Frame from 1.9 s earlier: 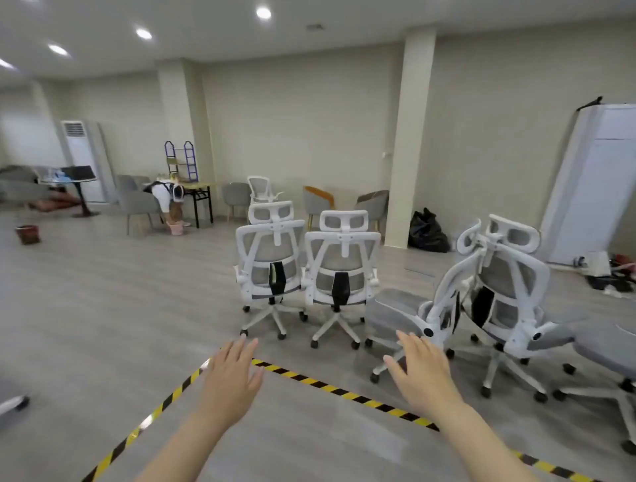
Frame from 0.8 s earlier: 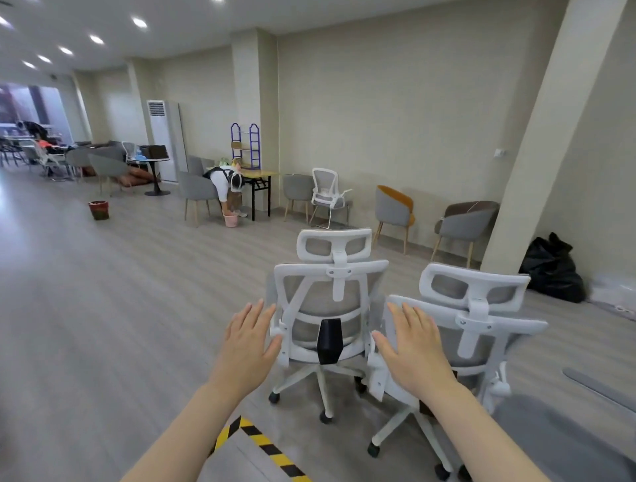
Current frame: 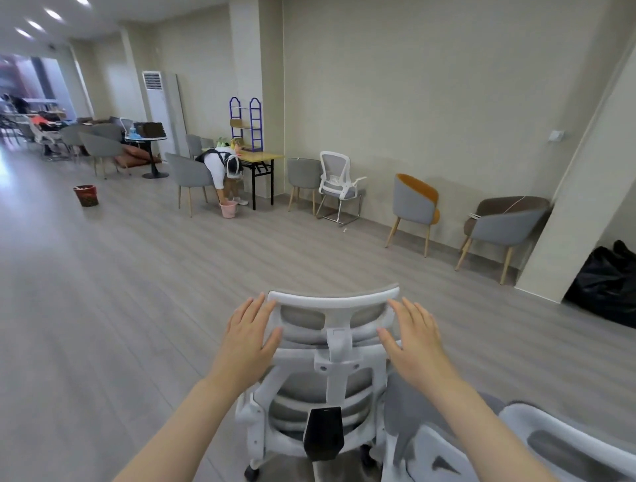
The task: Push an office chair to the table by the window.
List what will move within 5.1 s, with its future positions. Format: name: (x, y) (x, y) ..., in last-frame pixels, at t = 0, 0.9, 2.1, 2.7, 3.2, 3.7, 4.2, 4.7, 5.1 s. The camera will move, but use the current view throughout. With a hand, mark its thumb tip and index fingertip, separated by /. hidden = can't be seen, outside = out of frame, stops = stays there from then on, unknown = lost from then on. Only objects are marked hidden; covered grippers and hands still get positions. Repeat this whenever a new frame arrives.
white office chair with grey mesh and headrest: (326, 383) (307, 371) outside hidden hidden hidden hidden hidden hidden
left hand: (280, 326)/(273, 296) (246, 277)/(257, 294) unknown
right hand: (381, 323)/(391, 298) (331, 271)/(336, 286) outside unknown

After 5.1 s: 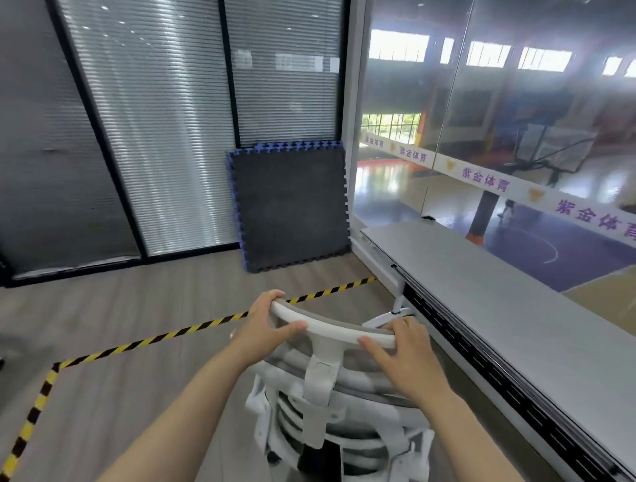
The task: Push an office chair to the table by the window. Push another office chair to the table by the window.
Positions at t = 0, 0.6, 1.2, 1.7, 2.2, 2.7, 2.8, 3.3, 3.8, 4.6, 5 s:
white office chair with grey mesh and headrest: (330, 403) (320, 288) (317, 275) outside stops
left hand: (306, 320)/(287, 292) (306, 233)/(295, 222) (304, 223)/(293, 209) (350, 256)/(361, 246) outside unknown
right hand: (363, 340)/(381, 339) (341, 243)/(353, 245) (339, 229)/(351, 230) (382, 270)/(406, 262) unknown

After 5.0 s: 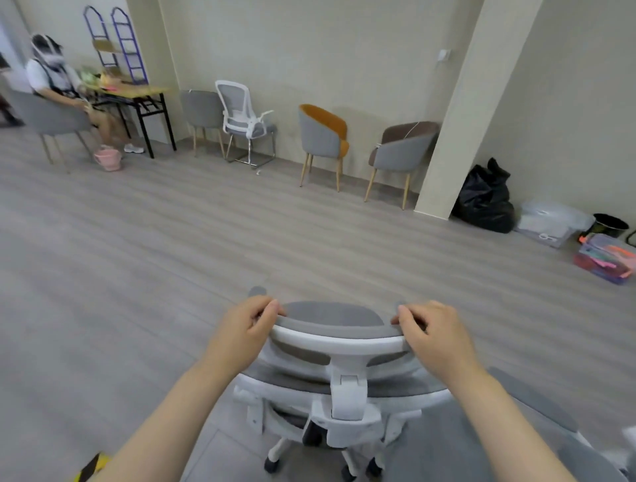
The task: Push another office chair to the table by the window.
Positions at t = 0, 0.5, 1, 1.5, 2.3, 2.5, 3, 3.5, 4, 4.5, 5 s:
white office chair with grey mesh and headrest: (340, 383) (316, 392) (224, 469) outside hidden hidden hidden hidden hidden hidden hidden
left hand: (275, 302)/(283, 317) (216, 335)/(239, 356) outside unknown
right hand: (405, 307)/(405, 331) (366, 312)/(371, 332) (238, 415)/(257, 431) outside unknown

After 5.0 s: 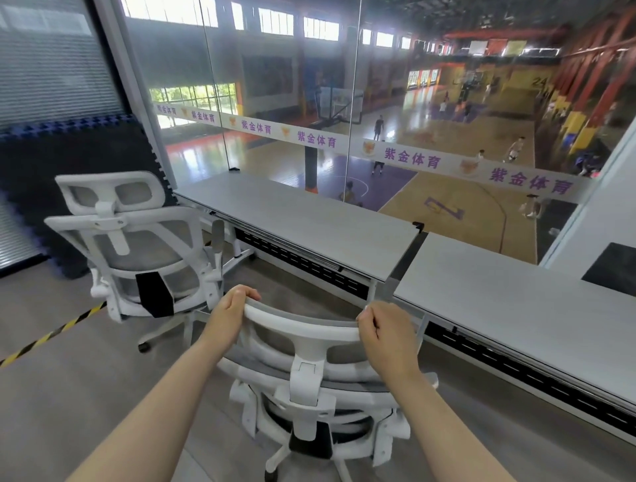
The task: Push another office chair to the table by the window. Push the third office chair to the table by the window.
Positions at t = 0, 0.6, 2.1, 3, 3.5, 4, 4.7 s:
left hand: (243, 291)/(261, 300) (277, 304)/(280, 290) unknown
right hand: (370, 310)/(372, 332) (369, 323)/(373, 318) unknown

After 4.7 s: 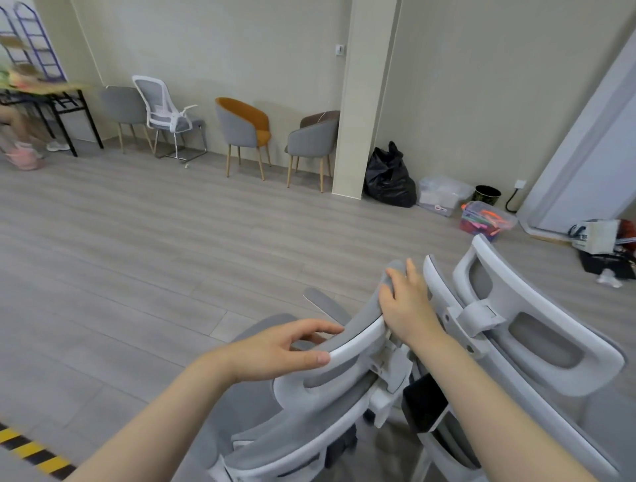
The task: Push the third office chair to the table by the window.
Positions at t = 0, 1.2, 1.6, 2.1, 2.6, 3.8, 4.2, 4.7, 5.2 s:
white office chair with grey mesh and headrest: (313, 398) outside outside outside hidden hidden hidden hidden hidden
left hand: (331, 354)/(343, 327) outside outside unknown
right hand: (387, 283)/(386, 269) outside/(19, 355) outside outside unknown

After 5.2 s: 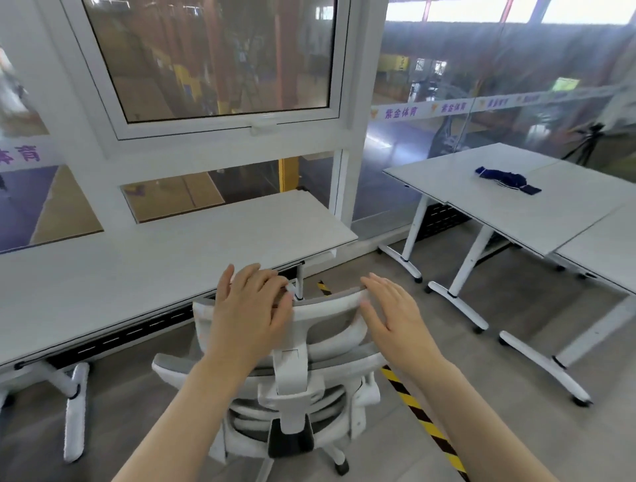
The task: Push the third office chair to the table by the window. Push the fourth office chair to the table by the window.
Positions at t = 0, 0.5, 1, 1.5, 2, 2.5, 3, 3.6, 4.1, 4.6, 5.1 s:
white office chair with grey mesh and headrest: (283, 383) (320, 390) hidden hidden hidden hidden hidden hidden hidden hidden hidden
left hand: (284, 293)/(283, 291) (589, 478)/(577, 427) unknown
right hand: (363, 299)/(360, 278) outside unknown

